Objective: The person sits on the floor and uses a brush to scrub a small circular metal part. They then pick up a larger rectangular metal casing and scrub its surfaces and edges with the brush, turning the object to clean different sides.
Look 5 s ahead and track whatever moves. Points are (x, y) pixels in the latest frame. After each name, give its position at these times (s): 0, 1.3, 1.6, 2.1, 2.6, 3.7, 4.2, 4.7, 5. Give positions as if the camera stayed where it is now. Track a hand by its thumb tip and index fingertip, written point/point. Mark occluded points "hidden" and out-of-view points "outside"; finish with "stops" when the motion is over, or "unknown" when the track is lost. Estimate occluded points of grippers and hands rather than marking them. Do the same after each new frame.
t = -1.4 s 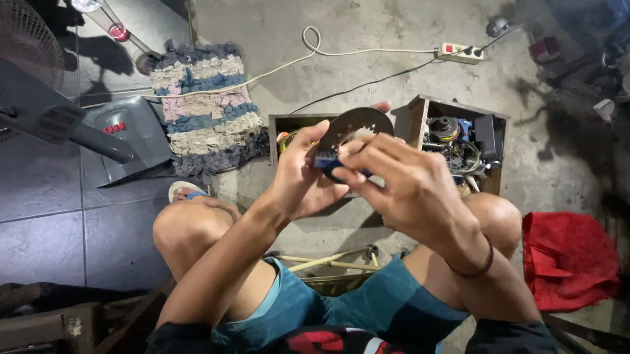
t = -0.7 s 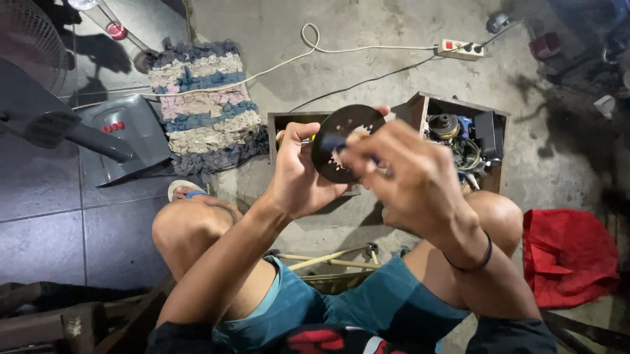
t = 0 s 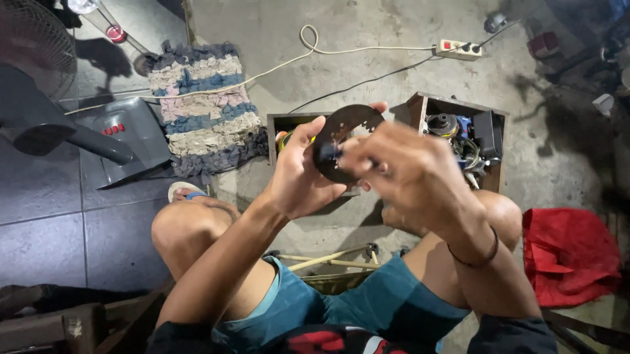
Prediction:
dark toothed metal ring disc: (350, 144) (357, 128) (351, 124) (344, 123) (349, 132) (343, 123) (345, 129) (347, 152) (360, 152)
blue-handled brush: (352, 157) (426, 115) (402, 111) (401, 111) (356, 147) (384, 110) (344, 140) (371, 146) (391, 144)
left hand: (322, 118)/(375, 138) (314, 110)/(367, 101) (302, 106)/(355, 79) (297, 110)/(349, 79) (322, 128)/(374, 113) (312, 118)/(358, 100) (314, 123)/(370, 99) (332, 139)/(375, 117) (355, 135)/(402, 114)
right hand: (352, 162)/(351, 160) (395, 118)/(400, 130) (382, 121)/(388, 108) (388, 119)/(391, 80) (348, 156)/(348, 138) (369, 110)/(377, 103) (342, 151)/(347, 131) (371, 153)/(377, 138) (387, 154)/(397, 136)

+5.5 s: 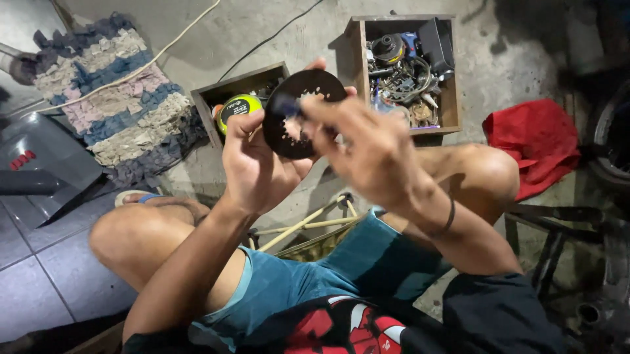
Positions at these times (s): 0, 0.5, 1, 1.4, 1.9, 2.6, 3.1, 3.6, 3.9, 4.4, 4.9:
dark toothed metal ring disc: (304, 114) (280, 119) (265, 128) (259, 143) (262, 144) (276, 155) stops
blue-handled brush: (305, 116) outside (450, 78) (441, 72) (443, 63) (459, 22) (387, 35) (316, 52) (311, 23) (345, 30) (329, 51)
gray rectangular metal casing: (437, 46) (437, 46) (437, 46) (441, 39) (440, 33) (433, 14) (303, 106) (236, 194) (213, 171) (248, 132) (246, 114)
left hand: (262, 109)/(325, 69) (258, 98)/(290, 81) (265, 109)/(251, 108) (259, 132)/(255, 128) (262, 136)/(260, 132) (259, 136)/(256, 130) (217, 88)/(250, 81) (223, 175)/(233, 98) (156, 129)/(243, 114) (220, 117)/(239, 129) (224, 119)/(245, 121)
right hand: (310, 125)/(310, 104) outside (441, 77)/(449, 76) (435, 78)/(444, 74) (438, 71)/(453, 63) (453, 27)/(454, 28) (387, 59)/(379, 49) (321, 87)/(323, 70) (313, 67)/(313, 55) (322, 60)/(315, 33) (332, 70)/(315, 26)

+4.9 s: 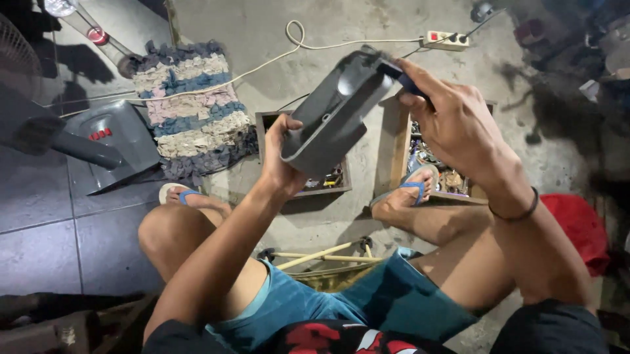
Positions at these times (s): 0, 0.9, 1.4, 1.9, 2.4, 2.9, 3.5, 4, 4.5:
blue-handled brush: (406, 82) (354, 114) (337, 111) (327, 133) (330, 139) (328, 146) (343, 120) (324, 108) (325, 121)
gray rectangular metal casing: (337, 111) (347, 124) (344, 126) (340, 116) (346, 123) (345, 126) (241, 96) (272, 103) (289, 108)
left hand: (297, 123)/(312, 129) (319, 147)/(323, 102) (321, 151)/(323, 103) (310, 141)/(310, 95) (323, 151)/(319, 103) (322, 156)/(318, 107) (223, 122)/(226, 106) (233, 121)/(248, 104) (251, 126)/(269, 124)
right hand: (404, 96)/(399, 62) (350, 123)/(348, 102) (343, 116)/(339, 102) (335, 131)/(337, 117) (347, 145)/(348, 129) (353, 150)/(354, 140) (342, 123)/(336, 115) (330, 124)/(324, 102) (344, 138)/(344, 129)

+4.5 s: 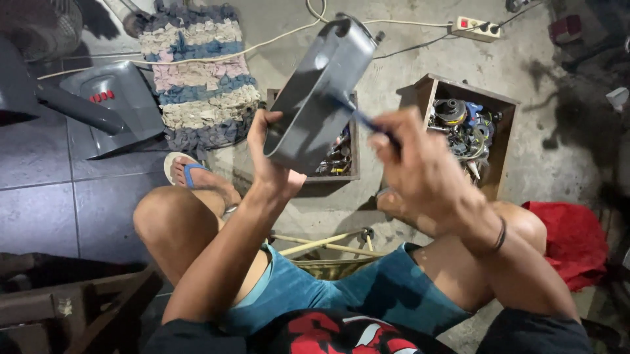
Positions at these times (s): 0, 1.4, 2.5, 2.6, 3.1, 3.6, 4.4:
blue-handled brush: (362, 118) (351, 133) (335, 157) (328, 163) (356, 132) (380, 99) (360, 127)
left hand: (277, 112)/(297, 111) (285, 115)/(312, 110) (281, 113)/(313, 108) (280, 114)/(307, 115) (284, 115)/(313, 111) (281, 117)/(312, 107) (281, 117)/(308, 115)
right hand: (381, 139)/(381, 129) (376, 156)/(373, 131) (357, 175)/(352, 150) (355, 182)/(349, 157) (380, 153)/(371, 133) (407, 126)/(405, 107) (384, 149)/(380, 129)

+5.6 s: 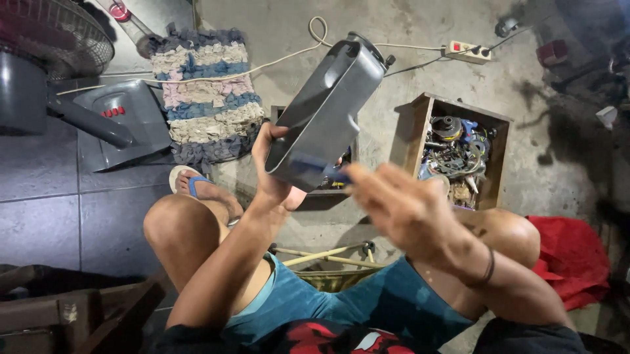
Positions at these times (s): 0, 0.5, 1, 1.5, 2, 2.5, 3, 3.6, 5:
blue-handled brush: (327, 170) (366, 128) (365, 125) (327, 171) (331, 162) (370, 122) (341, 154) (343, 152) (366, 126)
left hand: (284, 127)/(320, 123) (284, 127)/(312, 118) (285, 127)/(310, 122) (282, 121)/(299, 126) (279, 125)/(294, 130) (283, 122)/(298, 128) (285, 124)/(299, 127) (285, 121)/(299, 128) (278, 130)/(305, 118)
right hand: (352, 189)/(346, 168) (388, 151)/(386, 133) (388, 151)/(389, 129) (353, 191)/(348, 178) (354, 185)/(350, 170) (391, 144)/(387, 129) (367, 175)/(358, 164) (375, 172)/(363, 166) (387, 148)/(386, 131)

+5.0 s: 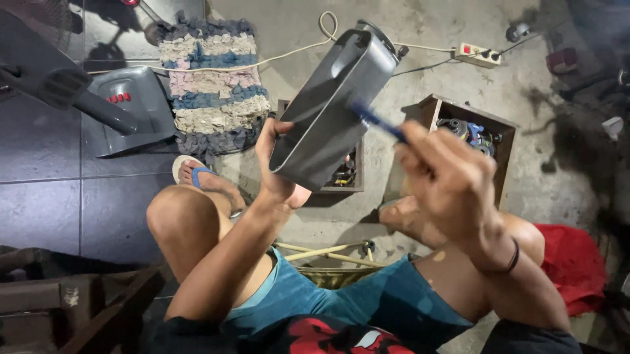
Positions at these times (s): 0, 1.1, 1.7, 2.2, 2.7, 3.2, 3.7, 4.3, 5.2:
blue-handled brush: (382, 124) (334, 136) (355, 139) (350, 144) (331, 168) (383, 123) (384, 121) (334, 181) (351, 157)
gray rectangular metal casing: (333, 107) (284, 120) (312, 114) (312, 115) (317, 114) (330, 114) (333, 118) stops
left hand: (291, 124)/(318, 113) (239, 146)/(272, 129) (269, 131)/(291, 124) (270, 135)/(277, 138) (275, 130)/(299, 131) (289, 129)/(317, 123) (292, 132)/(314, 128) (292, 130)/(321, 127) (294, 130)/(316, 111)
right hand: (403, 146)/(402, 129) (355, 158)/(356, 135) (379, 159)/(378, 142) (373, 164)/(368, 146) (358, 188)/(352, 168) (407, 147)/(406, 131) (406, 145)/(407, 126) (360, 196)/(358, 180) (382, 172)/(373, 159)

